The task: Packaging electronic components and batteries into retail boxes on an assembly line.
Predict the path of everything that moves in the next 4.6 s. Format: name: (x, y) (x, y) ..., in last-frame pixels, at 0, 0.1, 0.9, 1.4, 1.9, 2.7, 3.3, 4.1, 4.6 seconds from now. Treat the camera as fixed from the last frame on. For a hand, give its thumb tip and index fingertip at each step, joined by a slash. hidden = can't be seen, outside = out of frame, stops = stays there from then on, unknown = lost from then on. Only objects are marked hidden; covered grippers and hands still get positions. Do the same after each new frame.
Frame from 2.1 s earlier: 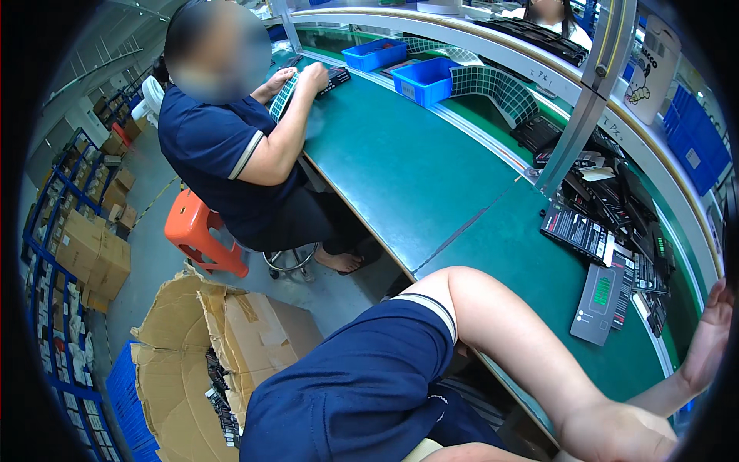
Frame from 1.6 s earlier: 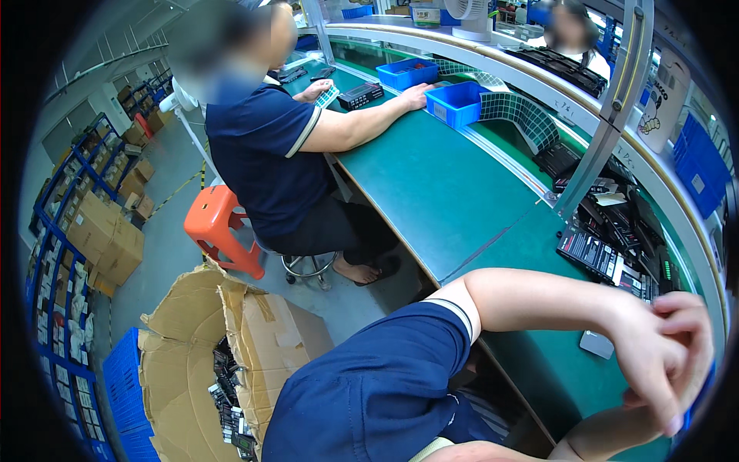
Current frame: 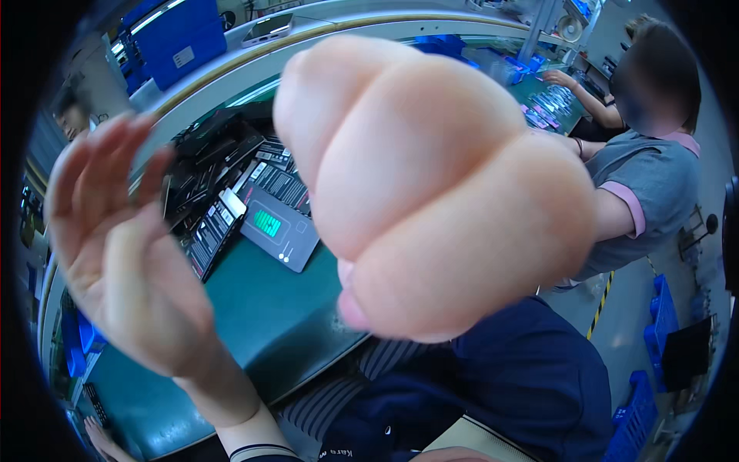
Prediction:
black and gray battery retail box: (277, 229) (277, 229) (277, 229) (277, 229) (277, 229) (277, 229) (350, 314) (317, 291) (317, 299)
clear blister tray with pink and purple parts: hidden hidden hidden hidden (497, 142) (505, 138) (437, 231) hidden hidden
left hand: (139, 192)/(105, 111) (70, 228)/(44, 181) unknown
right hand: (252, 306)/(247, 331) (291, 236)/(291, 290) outside (632, 39)/outside (228, 188)/(214, 134) (465, 149)/(477, 132) (429, 233)/(437, 205) (393, 274)/(335, 240) (326, 239)/(327, 225)

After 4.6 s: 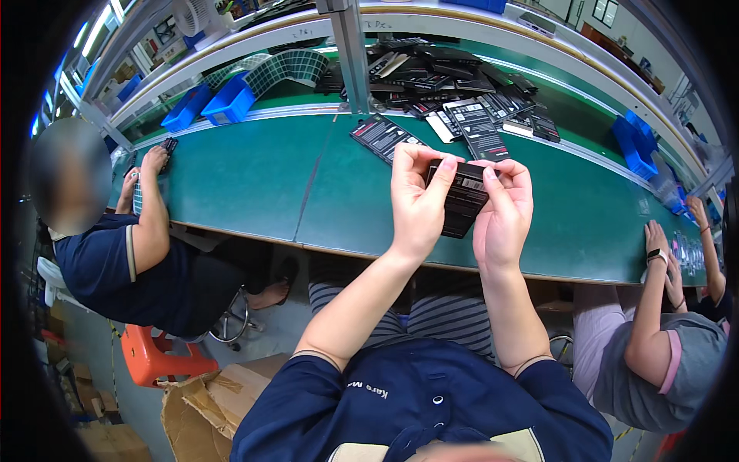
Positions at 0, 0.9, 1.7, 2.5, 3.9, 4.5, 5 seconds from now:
black and gray battery retail box: (458, 196) (301, 169) (293, 177) (293, 177) (293, 177) (293, 177) hidden
black and gray battery retail box: (382, 137) (386, 139) (419, 173) (434, 175) (462, 220) (457, 221) (404, 232)
left hand: (452, 160)/(436, 158) (312, 184)/(297, 169) (416, 204)/(405, 174) (434, 201)/(418, 172) (475, 229)/(452, 164) (478, 205)/(440, 150) (402, 192)/(391, 163)
right hand: (490, 170)/(496, 164) (391, 187)/(388, 156) (430, 142)/(428, 125) (625, 195)/(636, 198) (540, 214)/(523, 168) (524, 199)/(529, 183) (421, 280)/(440, 268)

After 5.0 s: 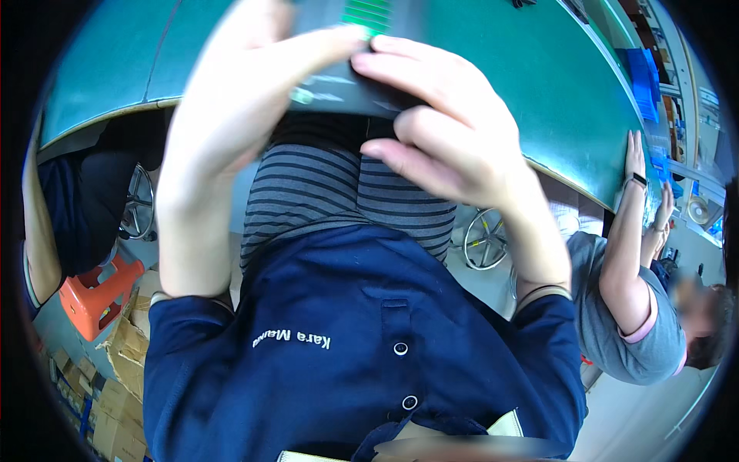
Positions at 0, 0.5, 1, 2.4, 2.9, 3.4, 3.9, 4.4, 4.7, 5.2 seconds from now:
black and gray battery retail box: (352, 52) (199, 6) (199, 6) (199, 6) (199, 6) (199, 6) hidden hidden hidden hidden
black and gray battery retail box: hidden (477, 10) (480, 71) (653, 159) (603, 97) outside (126, 12) outside stops
black and gray battery retail box: hidden hidden hidden hidden hidden hidden outside (446, 26) (478, 25) (457, 4)
left hand: outside (422, 41)/outside (466, 117)/(472, 44) outside outside outside outside outside outside outside
right hand: (374, 151)/(416, 134) (447, 74)/(469, 22) (630, 133)/(639, 142) (624, 82)/(637, 32) (517, 72)/(618, 93) outside outside (528, 21)/(522, 10) outside (513, 9)/outside

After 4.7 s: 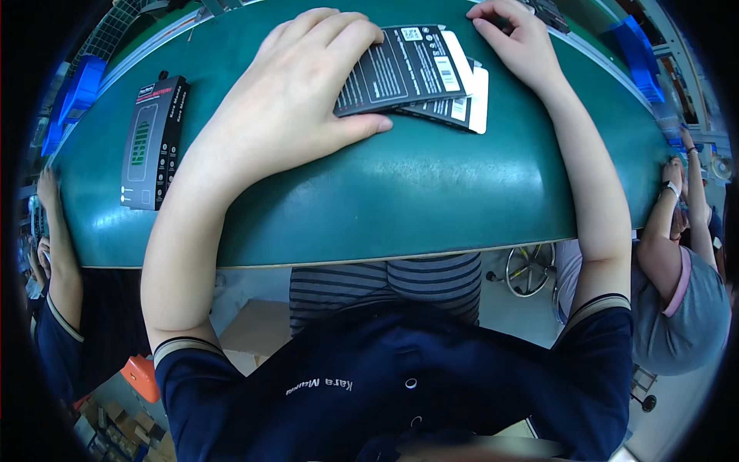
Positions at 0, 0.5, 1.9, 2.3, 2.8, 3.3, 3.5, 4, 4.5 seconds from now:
black and gray battery retail box: (393, 69) (386, 64) (394, 66) (351, 56) stops
black and gray battery retail box: (439, 111) (415, 91) (416, 92) (338, 109) stops
left hand: (372, 111)/(391, 30) (374, 105)/(383, 25) (392, 107)/(387, 24) (425, 128)/(469, 91) (454, 197)/(503, 164) (444, 208)/(500, 167) (445, 210)/(503, 172) (445, 208)/(502, 169) (437, 212)/(500, 163)
right hand: (483, 26)/(480, 25) (466, 80)/(460, 34) (459, 82)/(458, 26) (412, 152)/(404, 158) (396, 185)/(383, 180) (398, 191)/(389, 184) (403, 196)/(396, 191) stops

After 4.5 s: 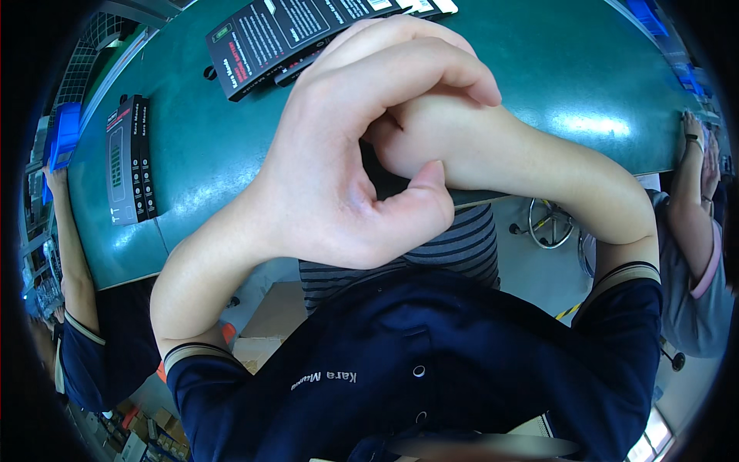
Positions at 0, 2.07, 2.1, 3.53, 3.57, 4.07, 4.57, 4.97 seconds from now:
left hand: (401, 168)/(471, 94) (398, 186)/(466, 110) (399, 188)/(466, 112) (416, 194)/(464, 126) (418, 193)/(463, 127) (450, 202)/(472, 142) (487, 213)/(511, 159) (527, 212)/(548, 172)
right hand: (373, 152)/(363, 146) (385, 166)/(396, 163) (385, 168)/(396, 164) (381, 163)/(385, 158) (381, 164)/(385, 158) (363, 174)/(364, 166) (404, 173)/(398, 165) (450, 204)/(444, 193)

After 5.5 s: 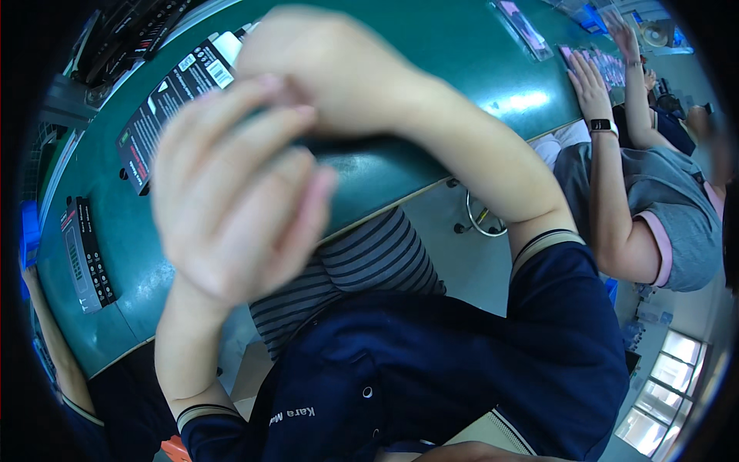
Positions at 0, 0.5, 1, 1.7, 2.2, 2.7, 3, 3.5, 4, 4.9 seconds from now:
black and gray battery retail box: (173, 102) (194, 89) (285, 187) (180, 225) (201, 187) (89, 258) (84, 237) (80, 260) stops
black and gray battery retail box: (204, 130) (204, 130) (204, 130) (204, 130) (204, 130) (200, 100) (206, 102) (207, 98) (211, 93) (219, 83)
clear blister tray with pink and purple parts: (523, 29) (468, 24) (372, 156) hidden hidden hidden hidden hidden hidden hidden
left hand: (299, 171)/(288, 140) (220, 119)/(184, 59) (309, 214)/(278, 126) (121, 170)/(86, 150) (115, 185)/(96, 143) (78, 275)/(63, 257) (92, 233)/(58, 221) (164, 130)/(141, 93) (186, 145)/(170, 95) (198, 141)/(172, 96)
right hand: (274, 93)/(261, 83) (473, 40)/(485, 27) (392, 188)/(369, 149) (187, 143)/(177, 86) (228, 208)/(254, 177) (244, 137)/(226, 80) (248, 136)/(231, 82) (252, 135)/(233, 85) (252, 115)/(237, 79) (265, 95)/(244, 63)

